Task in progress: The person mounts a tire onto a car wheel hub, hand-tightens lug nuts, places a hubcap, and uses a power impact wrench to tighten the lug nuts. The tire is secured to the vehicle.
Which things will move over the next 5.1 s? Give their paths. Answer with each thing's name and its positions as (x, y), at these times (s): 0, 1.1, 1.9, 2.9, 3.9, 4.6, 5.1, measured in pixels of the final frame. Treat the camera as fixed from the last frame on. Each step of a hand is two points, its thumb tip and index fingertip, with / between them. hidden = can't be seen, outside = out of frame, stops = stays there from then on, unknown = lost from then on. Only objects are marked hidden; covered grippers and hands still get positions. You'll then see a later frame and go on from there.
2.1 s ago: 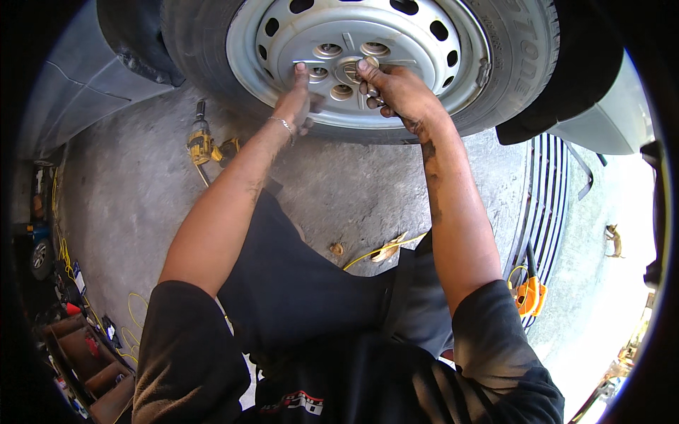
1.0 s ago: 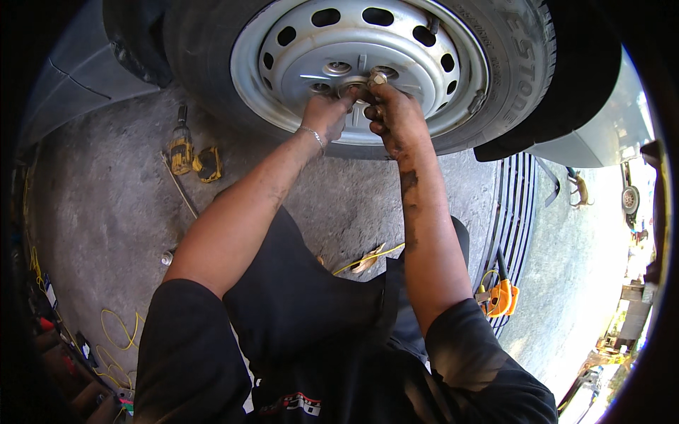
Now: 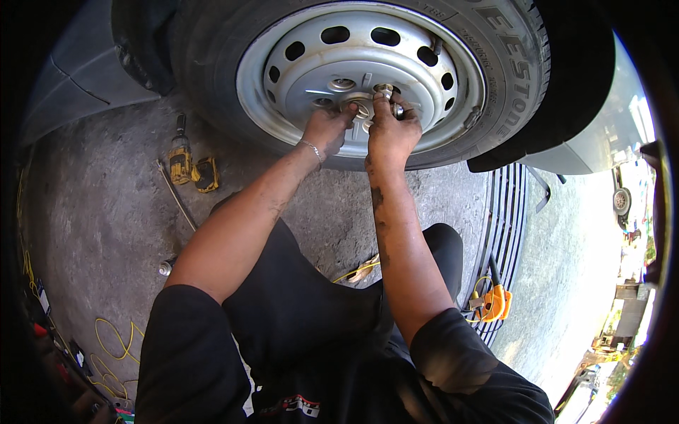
right hand: (380, 93)/(386, 95) (380, 91)/(386, 93) (382, 87)/(386, 94) (374, 96)/(389, 97) (391, 92)/(367, 97) (389, 93)/(365, 91) (384, 137)/(380, 133)

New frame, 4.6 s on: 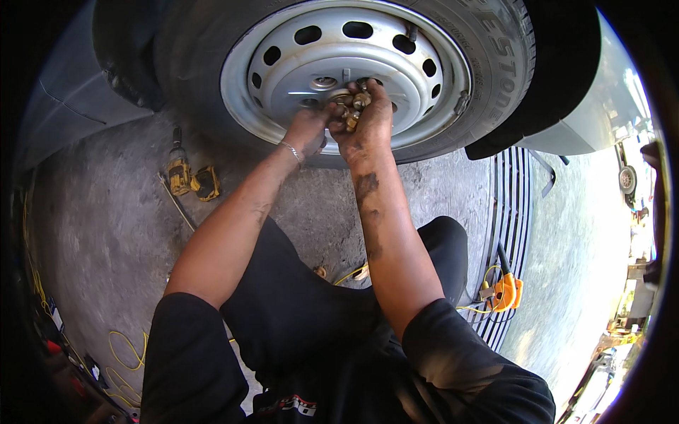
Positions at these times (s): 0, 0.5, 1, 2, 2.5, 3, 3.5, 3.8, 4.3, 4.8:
chrome lug nut: hidden (370, 131) (382, 108) stops
chrome lug nut: hidden hidden hidden hidden hidden hidden hidden (361, 141) (362, 124) (360, 121)
left hand: (334, 100)/(337, 120) (338, 104)/(334, 119) (339, 105)/(335, 118) (338, 107)/(334, 119) (337, 106)/(335, 119) (336, 110)/(333, 124) (333, 114)/(332, 121) stops
right hand: (374, 86)/(348, 87) (373, 132)/(369, 128) (384, 110)/(386, 117) (393, 112)/(371, 109) (389, 109)/(376, 111) (385, 108)/(376, 106) (376, 122)/(371, 118) (366, 143)/(359, 138) (359, 128)/(359, 128) (362, 121)/(359, 126)

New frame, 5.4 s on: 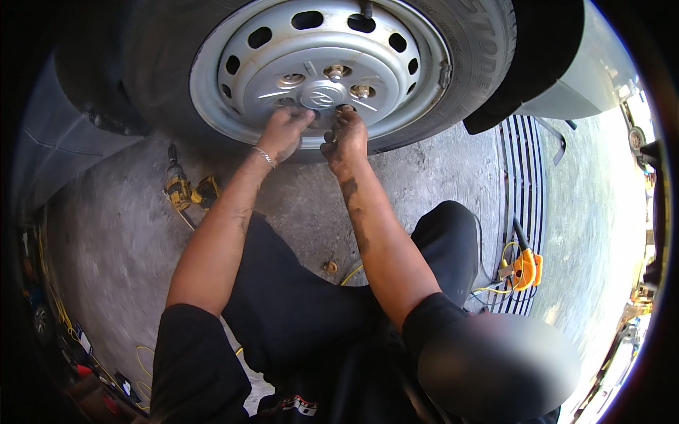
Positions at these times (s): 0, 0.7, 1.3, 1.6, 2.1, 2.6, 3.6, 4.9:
chrome lug nut: hidden (328, 137) (322, 138) (312, 120) (312, 116) (313, 116) (313, 116) hidden
left hand: (311, 112)/(312, 119) (303, 113)/(308, 117) (304, 114)/(309, 120) (300, 116)/(303, 116) (298, 118)/(301, 118) (300, 118)/(303, 118) (302, 118)/(306, 118) (283, 155)/(293, 143)
right hand: (348, 111)/(339, 113) (336, 127)/(330, 126) (314, 138)/(321, 133) (310, 124)/(320, 123) (314, 117)/(310, 122) (323, 118)/(302, 124) (320, 118)/(299, 124) (298, 113)/(299, 109)

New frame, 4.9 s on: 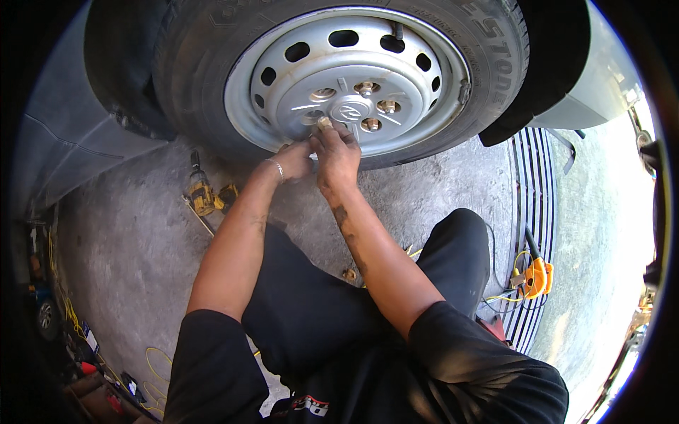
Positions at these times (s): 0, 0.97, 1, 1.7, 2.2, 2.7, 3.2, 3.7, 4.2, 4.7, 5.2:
chrome lug nut: (324, 123) (313, 121) (313, 122) (324, 116) (333, 113) (333, 118) (314, 121) (314, 119) (293, 112) (303, 114) (315, 110)
left hand: (309, 165)/(317, 153) (300, 180)/(308, 158) (301, 179)/(308, 157) (336, 163)/(338, 154) (352, 144)/(352, 135) (335, 152)/(333, 147) (316, 163)/(320, 161) (291, 161)/(291, 155) (300, 168)/(301, 158) (262, 180)/(262, 174) (176, 164)/(169, 169)
right hand: (326, 125)/(326, 121) (311, 128)/(321, 126) (311, 128)/(321, 126) (326, 119)/(337, 110) (335, 110)/(337, 105) (344, 116)/(334, 119) (322, 124)/(322, 123) (316, 131)/(303, 127) (286, 129)/(261, 116) (294, 114)/(265, 109) (328, 141)/(317, 143)

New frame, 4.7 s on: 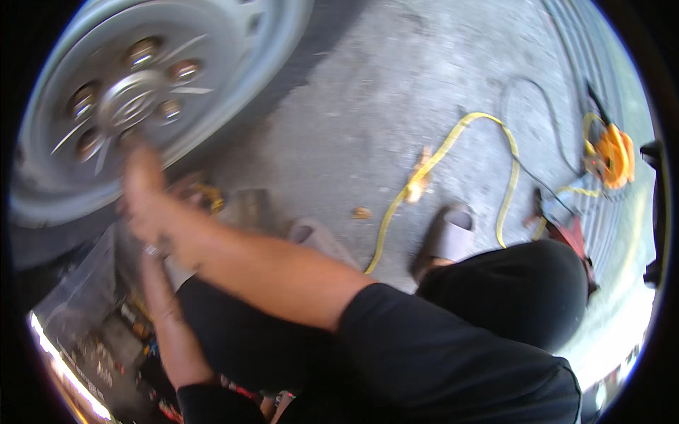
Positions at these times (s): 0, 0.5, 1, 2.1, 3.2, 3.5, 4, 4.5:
yellow cordless impact wrench: (204, 197) (204, 197) (204, 197) (204, 197) (204, 197) (194, 209) (188, 266) (199, 257)
chrome lug nut: (131, 139) (111, 140) stops
chrome lug nut: hidden hidden hidden (105, 133) (93, 148) (93, 100) stops
left hand: (186, 194)/(189, 181) (145, 212)/(147, 215) (157, 180)/(155, 176) (220, 174)/(210, 158) (169, 187)/(163, 193) (185, 192)/(164, 191) (168, 251)/(158, 244) (134, 255)/(137, 224)
right hand: (140, 131)/(124, 151) (197, 113)/(186, 129) (273, 140)/(274, 144) (128, 120)/(146, 105) (124, 107)/(118, 133) (184, 146)/(181, 163) (250, 234)/(225, 196) (236, 255)/(191, 241)

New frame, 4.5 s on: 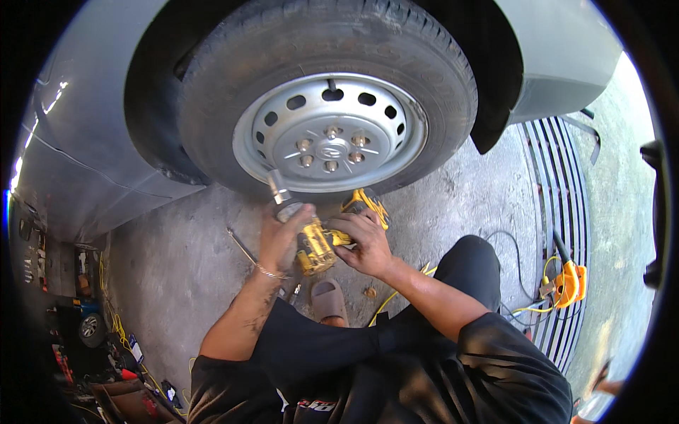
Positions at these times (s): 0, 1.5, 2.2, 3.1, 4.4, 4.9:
yellow cordless impact wrench: (312, 240) (339, 188) (338, 184) (338, 185) (368, 213) (363, 204)
left hand: (310, 207)/(296, 199) (290, 162)/(296, 164) (228, 182)/(244, 188) (301, 160)/(329, 166) (373, 176)/(376, 182) (370, 166)/(372, 175)
right hand: (337, 248)/(331, 225) (325, 208)/(352, 168) (326, 205)/(355, 164) (337, 202)/(354, 155) (373, 226)/(375, 186) (371, 212)/(372, 178)

